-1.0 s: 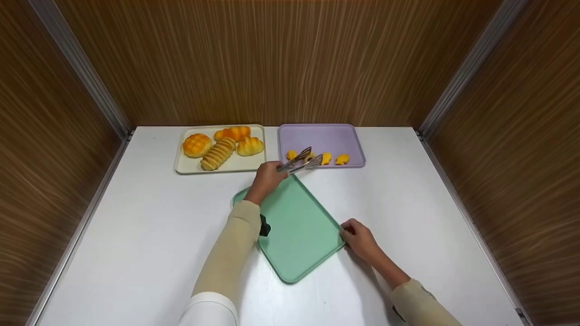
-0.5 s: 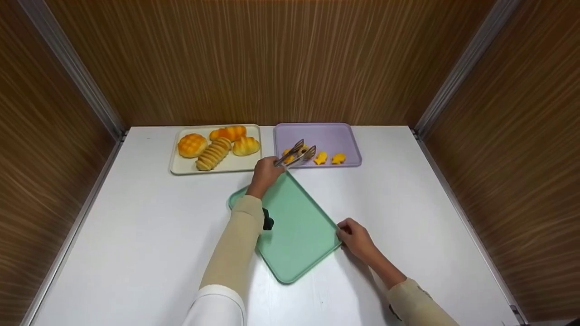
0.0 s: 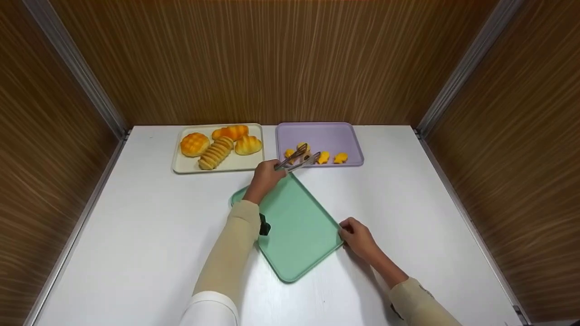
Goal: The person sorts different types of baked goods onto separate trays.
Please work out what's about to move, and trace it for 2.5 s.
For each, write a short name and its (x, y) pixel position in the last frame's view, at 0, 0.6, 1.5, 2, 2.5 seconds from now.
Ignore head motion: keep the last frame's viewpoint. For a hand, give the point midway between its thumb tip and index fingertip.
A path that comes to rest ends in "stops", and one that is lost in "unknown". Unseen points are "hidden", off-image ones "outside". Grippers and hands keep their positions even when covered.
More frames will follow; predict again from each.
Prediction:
metal tongs: (298, 160) (295, 158) (225, 193) (195, 209) (190, 208)
left hand: (291, 167) (287, 168) (224, 206) (194, 222) (190, 223)

